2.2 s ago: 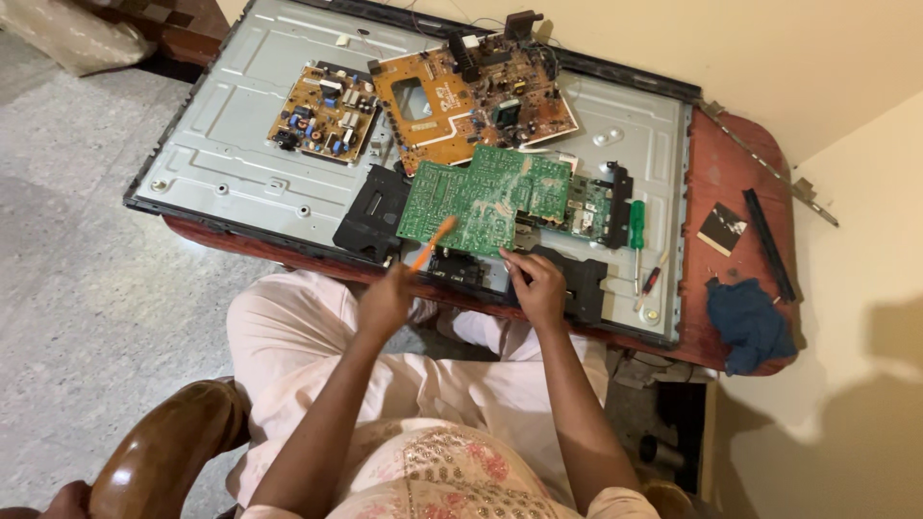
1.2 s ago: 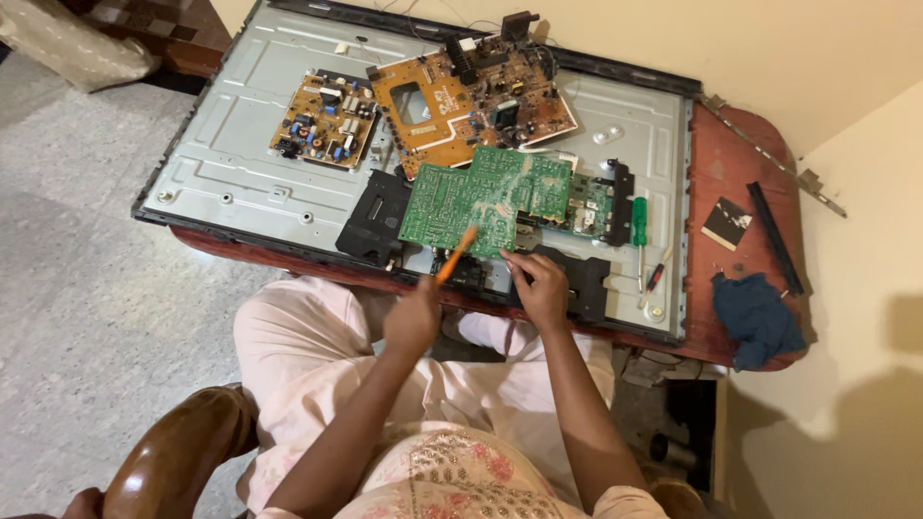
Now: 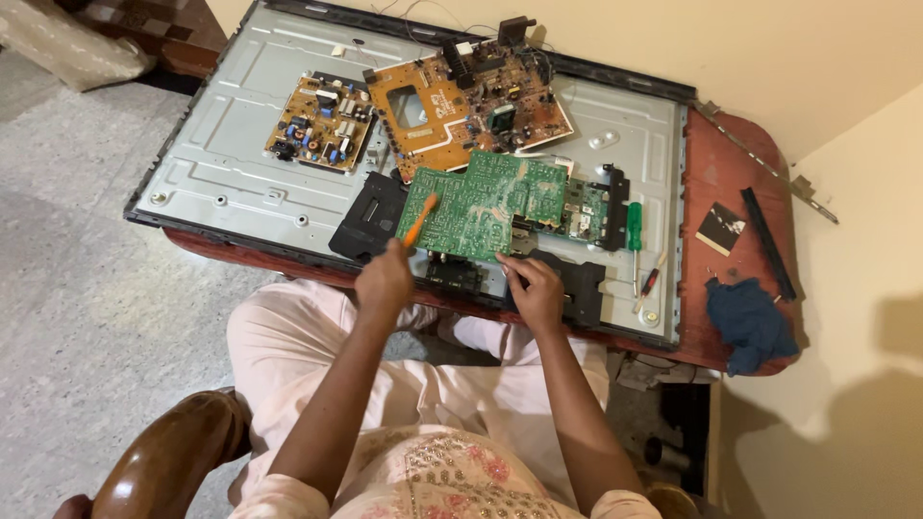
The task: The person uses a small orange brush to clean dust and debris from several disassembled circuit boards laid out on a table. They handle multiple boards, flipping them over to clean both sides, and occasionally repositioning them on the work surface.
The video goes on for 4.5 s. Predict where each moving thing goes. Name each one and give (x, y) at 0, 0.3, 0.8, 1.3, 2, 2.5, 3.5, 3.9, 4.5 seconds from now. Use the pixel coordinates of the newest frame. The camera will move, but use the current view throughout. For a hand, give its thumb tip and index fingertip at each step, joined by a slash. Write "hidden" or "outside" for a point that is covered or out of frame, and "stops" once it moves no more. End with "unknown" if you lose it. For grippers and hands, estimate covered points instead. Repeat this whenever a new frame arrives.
orange toothbrush: (420, 222) (505, 245) (454, 202) (435, 185) (491, 165) (504, 180) (409, 231) (481, 255) (465, 268)
left hand: (401, 249)/(397, 255) (474, 270)/(471, 268) (430, 223)/(425, 236) (416, 205)/(411, 209) (466, 186)/(462, 190) (478, 201)/(474, 203) (388, 262)/(385, 269) (456, 285)/(451, 286) (436, 302)/(433, 304)

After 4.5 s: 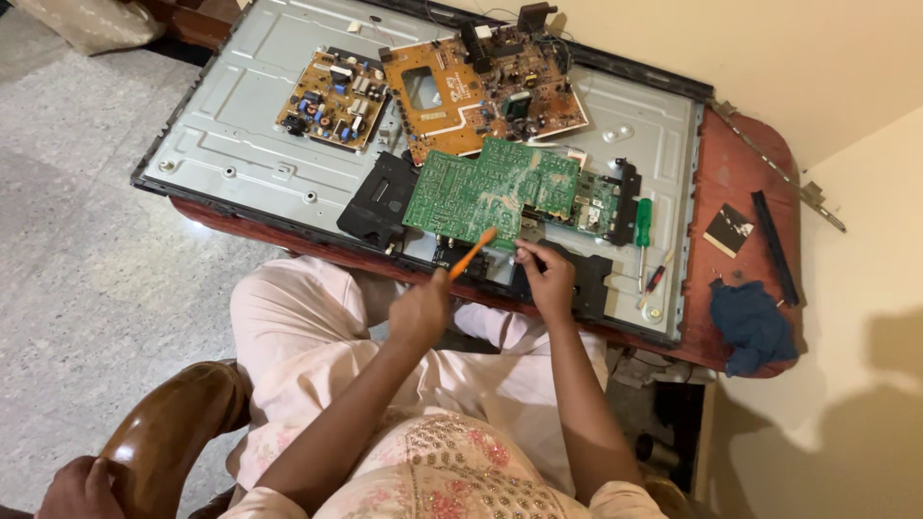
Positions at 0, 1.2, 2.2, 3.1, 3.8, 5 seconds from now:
orange toothbrush: (472, 254) (394, 240) (484, 248) (465, 215) (458, 204) (530, 204)
left hand: (442, 286)/(438, 288) (376, 271)/(370, 278) (453, 275)/(449, 271) (436, 247)/(430, 250) (430, 229)/(426, 240) (497, 221)/(491, 229)

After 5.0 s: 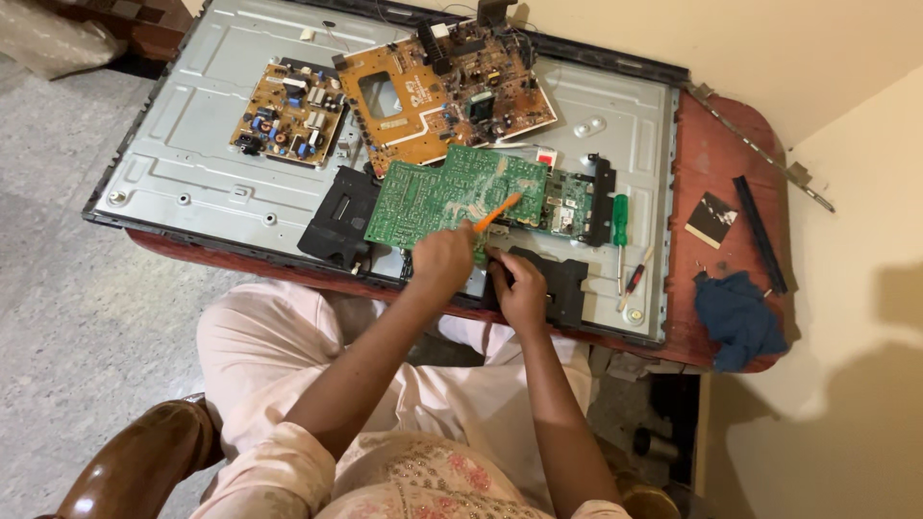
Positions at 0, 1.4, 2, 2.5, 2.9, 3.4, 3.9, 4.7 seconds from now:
orange toothbrush: (496, 213) (506, 178) (507, 197) (503, 229) (395, 203) (478, 254) (397, 258) (433, 197)
left hand: (463, 234)/(459, 241) (479, 198)/(473, 200) (477, 215)/(473, 222) (468, 251)/(464, 253) (378, 229)/(370, 238) (451, 274)/(445, 278) (371, 279)/(361, 278) (413, 235)/(426, 200)
right hand: (493, 263)/(490, 246) (498, 265)/(496, 251) (490, 270)/(484, 259) (484, 275)/(479, 268) stops

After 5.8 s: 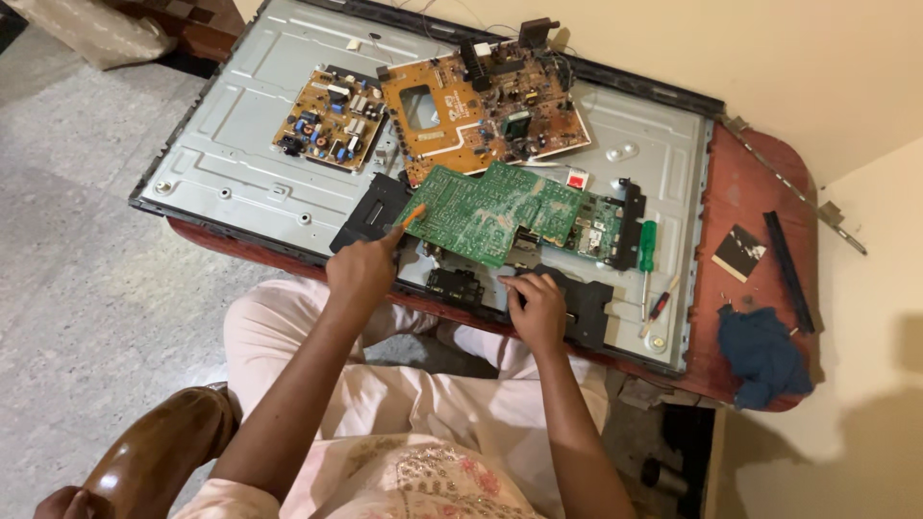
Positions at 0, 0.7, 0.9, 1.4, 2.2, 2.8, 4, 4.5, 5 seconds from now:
orange toothbrush: (408, 221) (407, 209) (486, 226) (430, 203) (497, 211) (430, 213) (395, 220) (455, 246) (465, 262)
left hand: (389, 256)/(401, 229) (393, 247)/(402, 212) (462, 266)/(481, 226) (423, 235)/(418, 236) (473, 237)/(477, 229) (413, 239)/(411, 243) (374, 261)/(389, 228) (421, 281)/(435, 260) (428, 312)/(453, 268)

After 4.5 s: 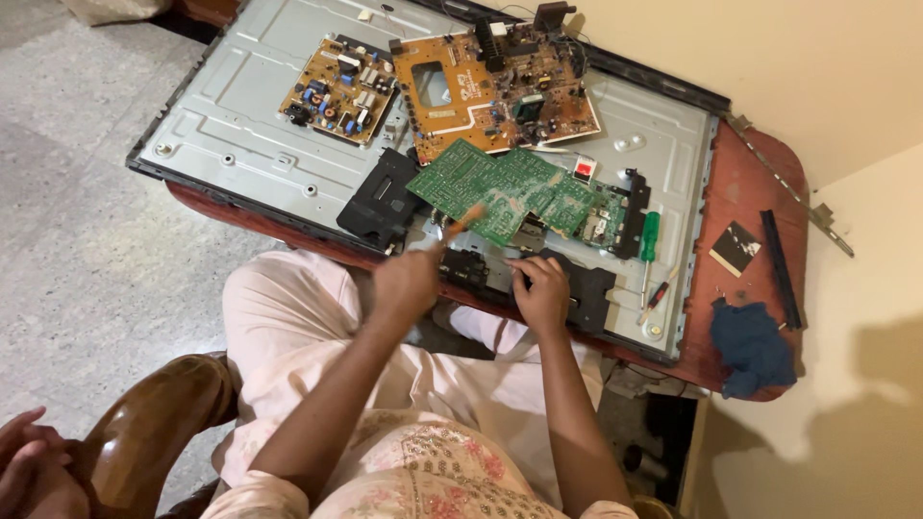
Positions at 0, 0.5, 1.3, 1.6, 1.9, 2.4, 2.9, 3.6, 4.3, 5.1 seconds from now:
orange toothbrush: (459, 226) (469, 243) (493, 242) (455, 232) (432, 209) (431, 212) (438, 211) (448, 218) (505, 212) (460, 190)
left hand: (423, 260)/(438, 240) (430, 292)/(456, 249) (456, 280)/(476, 251) (422, 260)/(437, 236) (401, 246)/(420, 215) (405, 244)/(421, 218) (410, 241)/(428, 216) (419, 252)/(435, 224) (475, 240)/(495, 215) (437, 219)/(434, 219)

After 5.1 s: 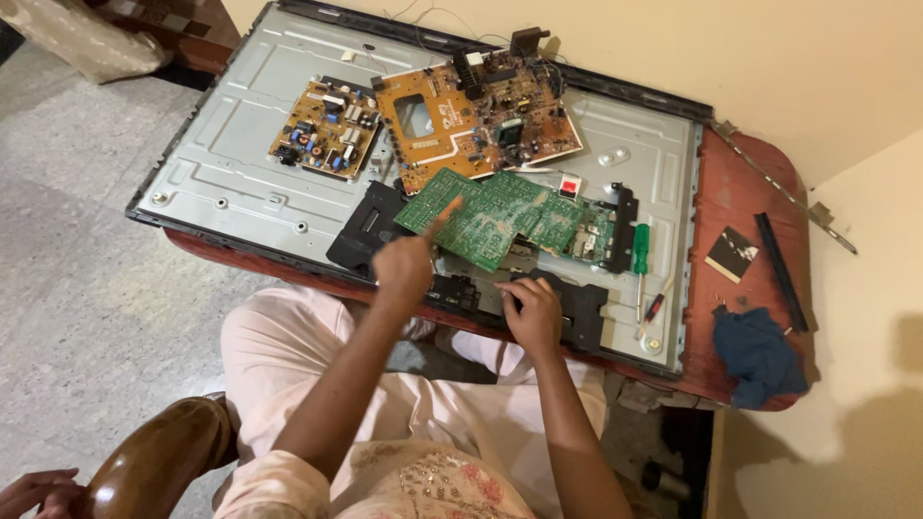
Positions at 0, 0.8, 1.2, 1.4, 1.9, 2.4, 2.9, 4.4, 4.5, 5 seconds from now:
orange toothbrush: (446, 215) (411, 225) (405, 233) (455, 227) (430, 215) (506, 229) (405, 213) (398, 208) (417, 212) (442, 223)
left hand: (424, 244)/(422, 244) (394, 262)/(406, 232) (388, 267)/(399, 240) (434, 260)/(450, 230) (415, 252)/(421, 232) (480, 264)/(496, 232) (388, 251)/(399, 224) (376, 235)/(390, 214) (399, 242)/(411, 219) (417, 256)/(431, 235)
right hand: (507, 293)/(500, 287) (503, 261)/(519, 244) (501, 267)/(513, 241) (503, 269)/(514, 243) (503, 269)/(515, 243) (507, 271)/(510, 265) (494, 281)/(495, 268) stops

